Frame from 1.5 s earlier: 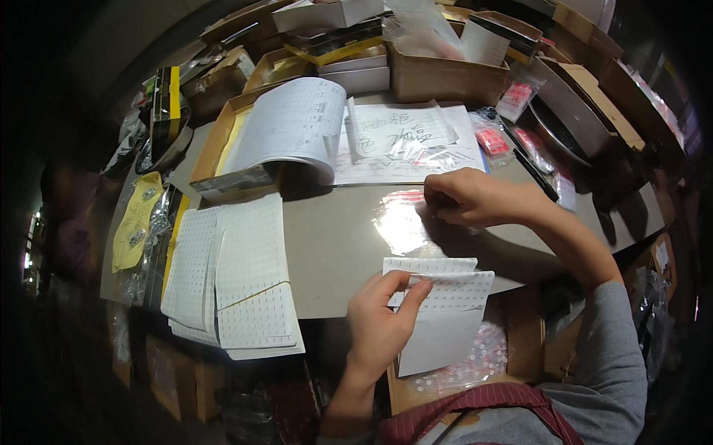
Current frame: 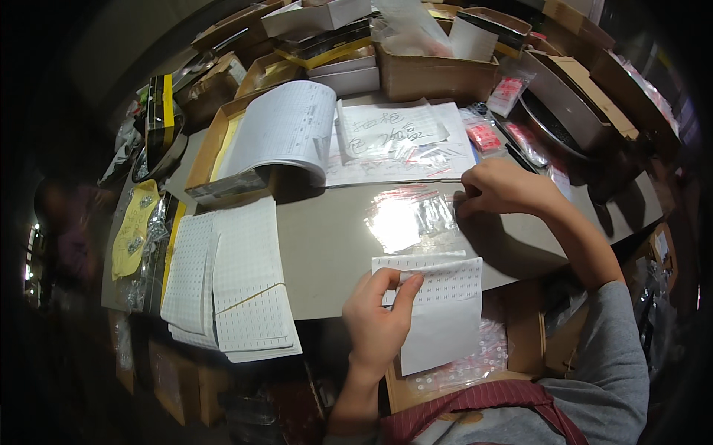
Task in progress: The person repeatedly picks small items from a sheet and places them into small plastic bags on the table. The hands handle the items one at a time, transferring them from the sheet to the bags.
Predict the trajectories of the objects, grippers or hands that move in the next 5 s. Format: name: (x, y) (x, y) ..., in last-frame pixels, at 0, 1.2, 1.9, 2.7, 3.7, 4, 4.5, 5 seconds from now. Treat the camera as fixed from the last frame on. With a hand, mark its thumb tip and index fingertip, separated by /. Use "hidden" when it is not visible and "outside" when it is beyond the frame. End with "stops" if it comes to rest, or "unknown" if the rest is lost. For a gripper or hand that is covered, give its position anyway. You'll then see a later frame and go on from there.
white sticker sheets: (437, 307) (435, 301) (433, 301) (435, 305) (474, 313) (477, 329) (476, 326) (467, 312)
left hand: (418, 278)/(403, 281) (406, 277)/(394, 287) (410, 279)/(397, 285) (416, 298)/(409, 287) (447, 325)/(447, 313) (445, 327)/(441, 314) (438, 321)/(434, 309) (440, 338)/(450, 320)
right hand: (464, 211)/(473, 194) (481, 243)/(474, 229) (491, 269)/(481, 254) (466, 247)/(461, 226) (498, 299)/(487, 266) (501, 295)/(485, 260) (500, 302)/(483, 278) (494, 306)/(483, 292)

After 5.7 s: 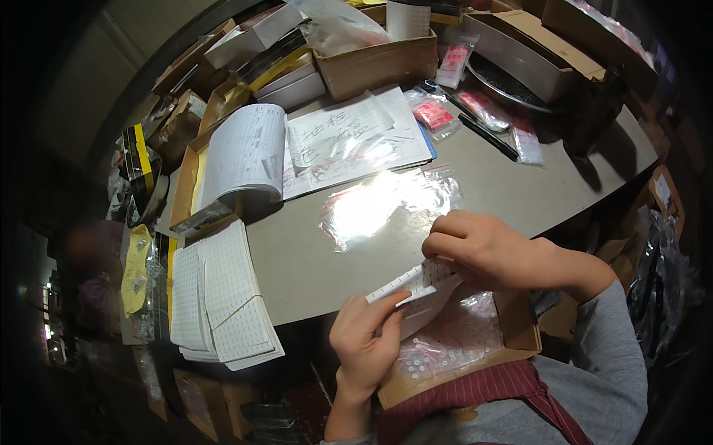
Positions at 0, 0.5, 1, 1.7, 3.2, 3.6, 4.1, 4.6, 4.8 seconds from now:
white sticker sheets: (421, 295) (395, 305) (397, 307) (393, 308) (395, 309) stops
small clear zip bag: hidden (439, 188) (469, 249) (463, 291) hidden hidden hidden hidden hidden
small clear zip bag: hidden hidden hidden hidden (395, 193) (395, 193) (392, 192) (437, 252) (448, 256)
left hand: (393, 312)/(398, 296) (357, 298)/(353, 286) (358, 300)/(354, 286) (360, 295)/(354, 286) (363, 294)/(360, 284) (369, 296)/(365, 286) stops
right hand: (454, 271)/(436, 252) (465, 191)/(455, 183) (475, 230)/(480, 207) (452, 226)/(445, 202) (425, 258)/(412, 242) (395, 266)/(387, 255) (414, 182)/(410, 172) (455, 242)/(458, 208) (400, 180)/(399, 173)

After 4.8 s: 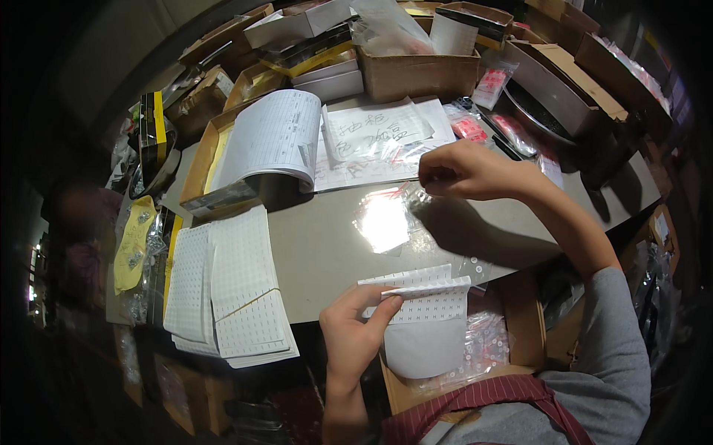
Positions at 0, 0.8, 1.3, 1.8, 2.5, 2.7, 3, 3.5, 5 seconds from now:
white sticker sheets: (423, 317) (422, 319) (419, 322) (419, 325) (412, 330) (418, 339) (437, 332) (449, 343) (425, 332)
small clear zip bag: hidden (438, 213) (450, 226) (450, 226) (450, 226) (450, 226) (450, 226) (450, 226) (440, 213)
left hand: (393, 302)/(389, 290) (392, 303)/(389, 293) (391, 297)/(383, 297) (385, 290)/(379, 295) (365, 316)/(362, 312) (368, 325)/(365, 328) (381, 315)/(380, 320) (398, 320)/(397, 340) (395, 314)/(387, 312)
right hand: (434, 190)/(433, 183) (449, 213)/(464, 187) (465, 291)/(446, 266) (443, 303)/(418, 269) (466, 304)/(457, 281) (499, 288)/(494, 277) (472, 314)/(470, 278) (487, 319)/(485, 310) (461, 191)/(452, 161)

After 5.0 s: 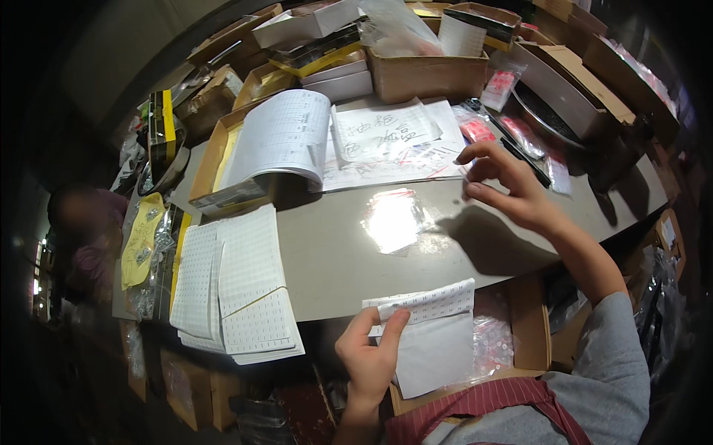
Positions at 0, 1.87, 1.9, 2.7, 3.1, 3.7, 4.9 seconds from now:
white sticker sheets: (430, 332) (428, 313) (428, 313) (459, 316) (460, 310) (441, 331) (454, 325)
small clear zip bag: hidden (384, 170) (391, 165) (482, 237) (476, 245) (481, 268) hidden
left hand: (400, 313)/(393, 310) (401, 295)/(398, 290) (401, 296)/(398, 291) (450, 308)/(446, 300) (441, 308)/(434, 302) (410, 344)/(408, 329) (434, 330)/(435, 317)
right hand: (469, 191)/(461, 161) (390, 157)/(393, 153) (397, 155)/(400, 151) (478, 291)/(472, 278) (488, 240)/(484, 229) (505, 290)/(499, 257) (484, 296)/(467, 274)

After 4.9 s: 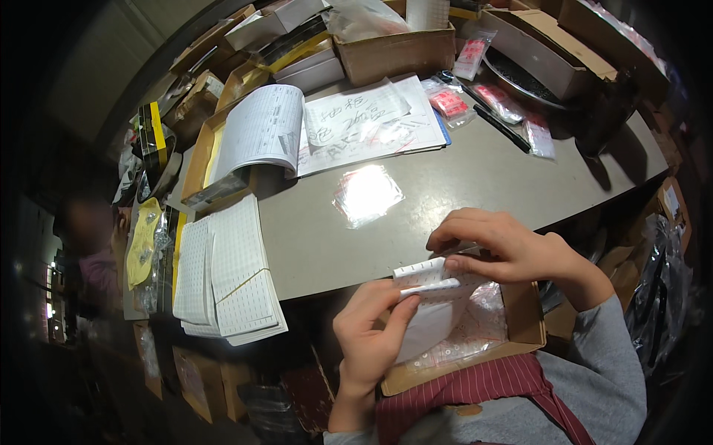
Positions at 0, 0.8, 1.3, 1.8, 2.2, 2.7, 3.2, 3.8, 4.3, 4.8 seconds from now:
white sticker sheets: (428, 298) (419, 290) (411, 290) (404, 282) (406, 279) (407, 280) (410, 285) (413, 281) (411, 282) (413, 288)
left hand: (408, 304)/(408, 290) (409, 279)/(396, 284) (393, 267)/(394, 268) (380, 250)/(381, 258) (379, 252)/(380, 256) (384, 258)/(383, 255) (390, 261)/(385, 258) (388, 263)/(384, 260) (386, 263)/(382, 260) (386, 271)/(387, 266)
right hand: (457, 267)/(437, 244) (437, 276)/(421, 260) (434, 279)/(412, 265) (392, 189)/(395, 175) (410, 179)/(408, 167) (425, 171)/(432, 152) (428, 249)/(399, 226) (468, 179)/(466, 170) (437, 178)/(435, 167) (472, 244)/(471, 227)

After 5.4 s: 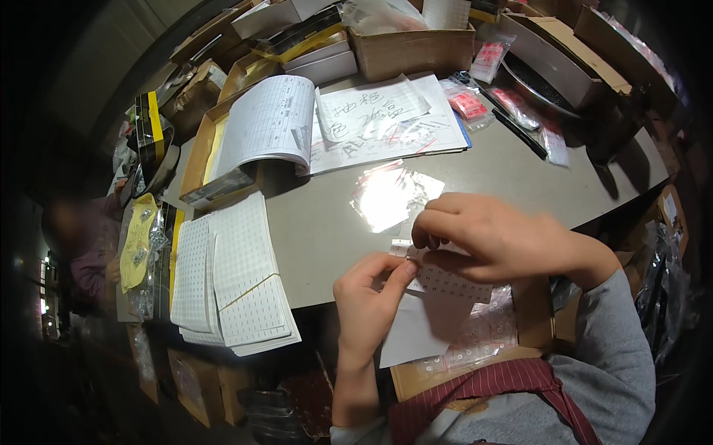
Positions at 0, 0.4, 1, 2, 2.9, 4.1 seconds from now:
right hand: (453, 262)/(430, 233) (459, 263)/(446, 243) (457, 270)/(450, 251) (437, 185)/(450, 165) (445, 191)/(437, 177) (453, 256)/(433, 241)

